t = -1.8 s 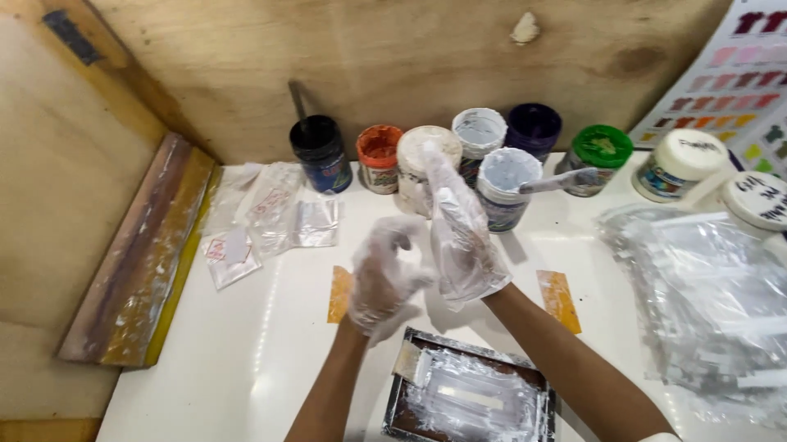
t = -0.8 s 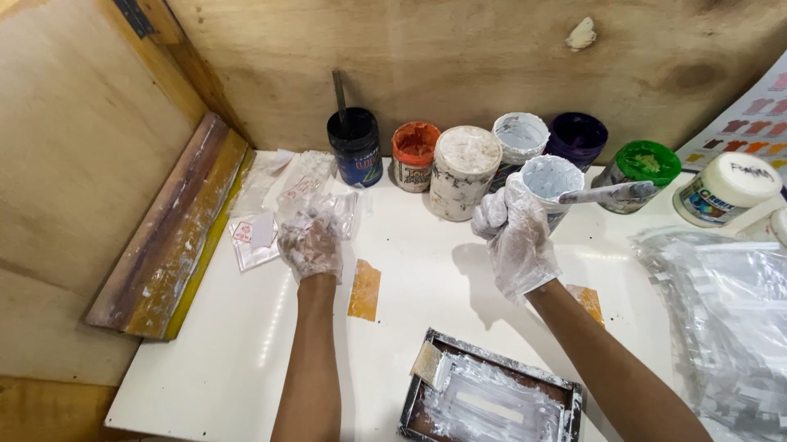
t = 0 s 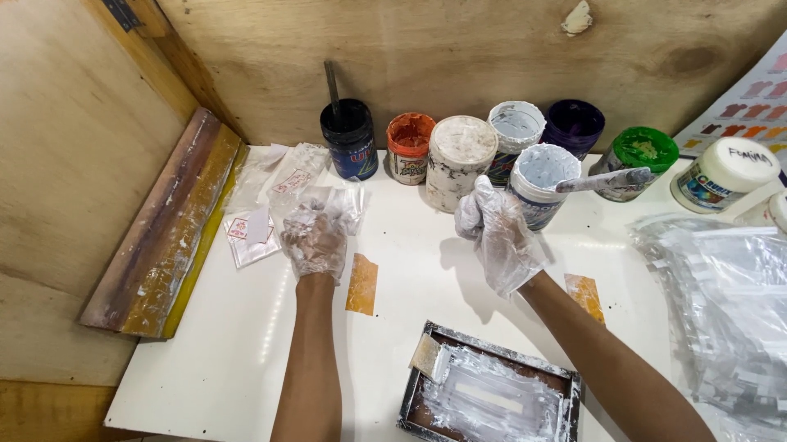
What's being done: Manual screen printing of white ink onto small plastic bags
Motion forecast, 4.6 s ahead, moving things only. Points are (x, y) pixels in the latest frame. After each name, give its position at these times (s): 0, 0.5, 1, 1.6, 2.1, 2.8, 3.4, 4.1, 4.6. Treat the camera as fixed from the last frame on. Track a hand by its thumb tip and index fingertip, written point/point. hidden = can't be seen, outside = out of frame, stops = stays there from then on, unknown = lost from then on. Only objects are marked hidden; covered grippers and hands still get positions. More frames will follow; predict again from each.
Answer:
bunch of folded clear plastic bags: (339, 210) (336, 211) (330, 210) (300, 209) (291, 230) (275, 220) (332, 220) (349, 214) (339, 219)
left hand: (346, 218)/(318, 203) (328, 208)/(315, 202) (314, 204)/(296, 202) (285, 205)/(282, 207) (240, 212)/(262, 221) (197, 222)/(217, 222) (277, 209)/(280, 214) (319, 223)/(302, 220) (304, 223)/(298, 226)
right hand: (478, 177)/(478, 220) (468, 180)/(473, 224) (369, 223)/(372, 212) (326, 208)/(347, 166) (346, 234)/(340, 211) (336, 195)/(349, 169) (364, 180)/(374, 176) (377, 171)/(378, 170) (378, 184)/(359, 157)

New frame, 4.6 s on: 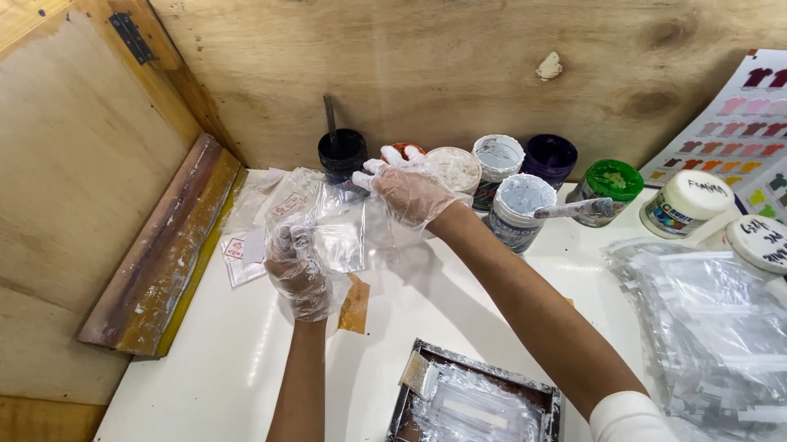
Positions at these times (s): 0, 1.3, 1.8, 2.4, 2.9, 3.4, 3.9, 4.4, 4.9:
long clear plastic bag strip: hidden (389, 239) (476, 244) (497, 258) (473, 248) (475, 187) (482, 185) (490, 200) (483, 225)
bunch of folded clear plastic bags: (343, 228) (369, 235) (350, 244) (375, 237) stops
left hand: (305, 235)/(299, 238) (328, 222)/(343, 224) (352, 241)/(388, 234) (375, 234)/(364, 215) (502, 270)/(462, 251) (455, 166)/(451, 164) (464, 189)/(451, 160) (485, 178)/(449, 113) (484, 202)/(460, 143)
right hand: (374, 201)/(357, 175) (395, 230)/(394, 229) (495, 227)/(482, 213) (512, 217)/(506, 238) (498, 198)/(488, 226) (526, 180)/(508, 215) (524, 178)/(509, 189) (536, 193)/(513, 185) (517, 246)/(483, 211)

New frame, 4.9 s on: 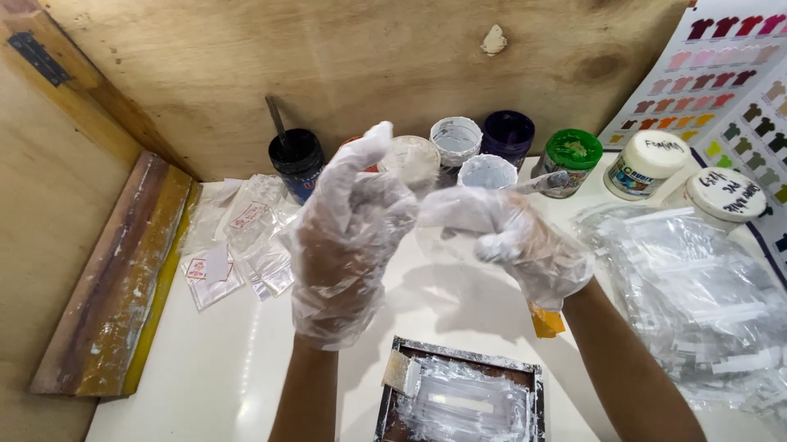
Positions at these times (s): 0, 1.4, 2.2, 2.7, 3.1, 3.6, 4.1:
long clear plastic bag strip: (418, 227) (407, 298) (433, 310) stops
left hand: (416, 203)/(379, 144) (338, 277)/(326, 263) (350, 304)/(334, 283) (345, 303)/(334, 279) (353, 306)/(338, 277) (359, 311)/(336, 279) (349, 300)/(334, 277)
right hand: (455, 246)/(421, 211) (468, 286)/(470, 249) (507, 285)/(514, 246) (508, 278)/(504, 241) (514, 286)/(511, 245) (512, 284)/(516, 245) (512, 288)/(519, 245)

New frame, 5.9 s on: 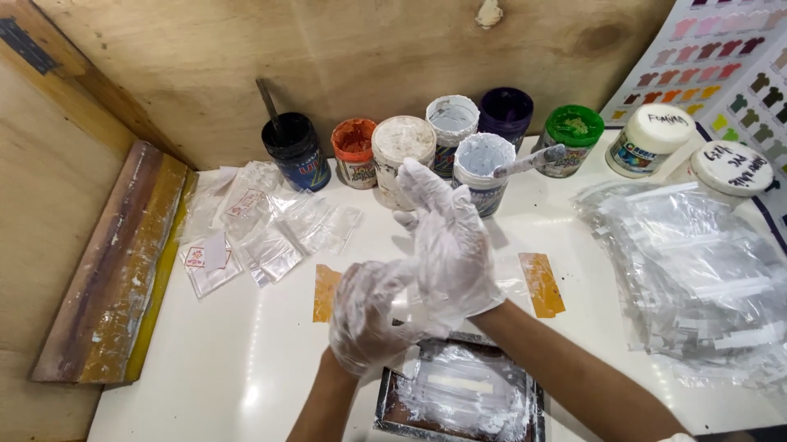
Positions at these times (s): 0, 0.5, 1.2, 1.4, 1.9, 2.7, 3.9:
small black screen printing frame: (459, 386) (459, 386) (459, 386) (459, 386) (459, 386) (459, 383) (445, 330)
small wooden squeegee: (406, 361) (406, 361) (406, 361) (406, 361) (406, 361) (406, 361) (403, 268)
left hand: (440, 344)/(404, 276) (415, 329)/(412, 318) (411, 224)/(427, 242) (412, 240)/(413, 236) (449, 266)/(453, 265) (316, 231)/(305, 219) (306, 218)/(283, 229)
right hand: (464, 191)/(415, 164) (474, 211)/(424, 146) (547, 174)/(476, 98) (545, 170)/(462, 107) (508, 140)/(436, 128) (436, 337)/(453, 329) (447, 271)/(452, 261)

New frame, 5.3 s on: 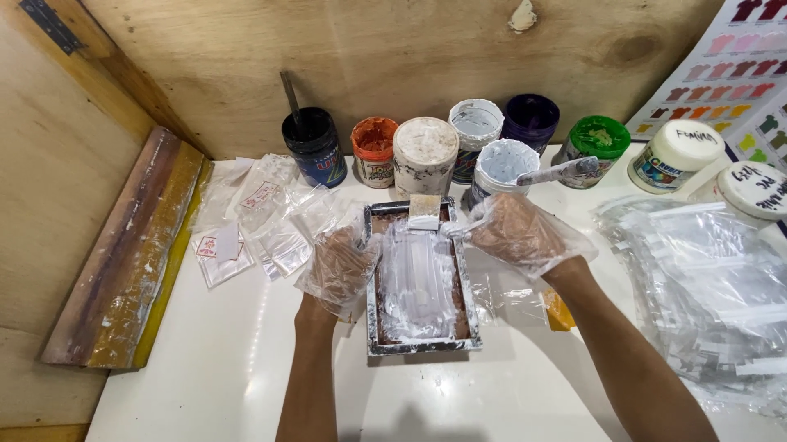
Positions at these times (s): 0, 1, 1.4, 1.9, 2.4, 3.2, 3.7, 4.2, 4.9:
small black screen printing frame: (419, 277) (346, 269) (307, 268) (282, 270) (312, 279) (357, 299) stops
small wooden squeegee: (424, 212) (450, 195) (452, 191) (444, 195) (441, 196) (435, 205) (405, 234) (359, 257) (355, 265)
left hand: (356, 232)/(343, 216) (256, 228)/(237, 227) (271, 241)/(259, 240) (255, 238)/(236, 227) (286, 246)/(270, 236) (328, 278)/(322, 257) (323, 276)/(318, 251) (345, 271)/(325, 251) (348, 270)/(326, 259)
right hand: (456, 229)/(475, 236) (458, 187)/(452, 195) (458, 186)/(453, 186) (454, 187)/(454, 182) (451, 184)/(453, 178) (444, 196)/(444, 192) (412, 221)/(410, 226) (353, 258)/(355, 264) (378, 261)/(382, 271)

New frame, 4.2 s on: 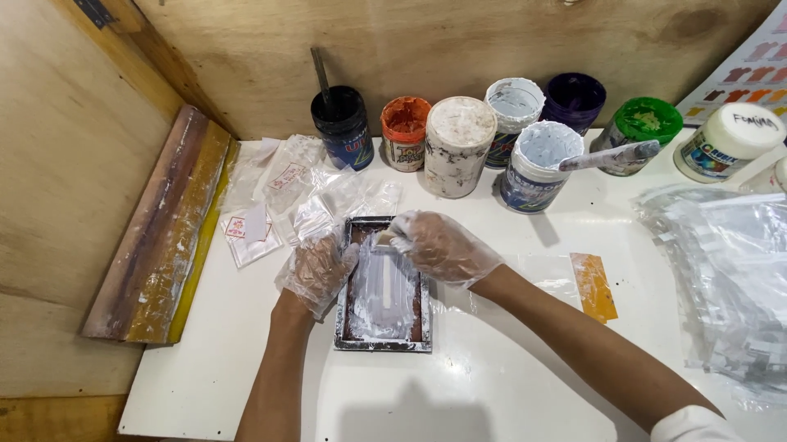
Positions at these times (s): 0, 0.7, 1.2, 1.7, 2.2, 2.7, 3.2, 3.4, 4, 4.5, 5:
small black screen printing frame: (385, 285) (386, 281) (385, 282) (384, 280) (386, 284) (386, 279) (386, 285) (387, 283) (376, 276) (307, 245) (310, 246)
small wooden squeegee: (391, 238) (383, 247) (381, 268) (383, 312) (395, 236) (392, 259) (393, 317) (424, 221) (441, 220) (442, 220) (429, 223)
left hand: (373, 252)/(353, 232) (377, 251)/(354, 239) (380, 238)/(358, 227) (374, 239)/(354, 229) (372, 237)/(354, 228) (372, 232)/(355, 223) (366, 236)/(350, 228) (364, 237)/(347, 230) (346, 233)/(332, 229) (291, 229)/(263, 226) (284, 224)/(270, 224)
right hand: (386, 239)/(387, 245) (406, 243)/(411, 254) (390, 271)/(386, 273) (374, 302)/(381, 321) (397, 245)/(403, 259) (410, 252)/(402, 269) (406, 308)/(374, 320) (433, 225)/(420, 238) (453, 216)/(454, 219) (453, 216)/(458, 219) (431, 210)/(430, 216)

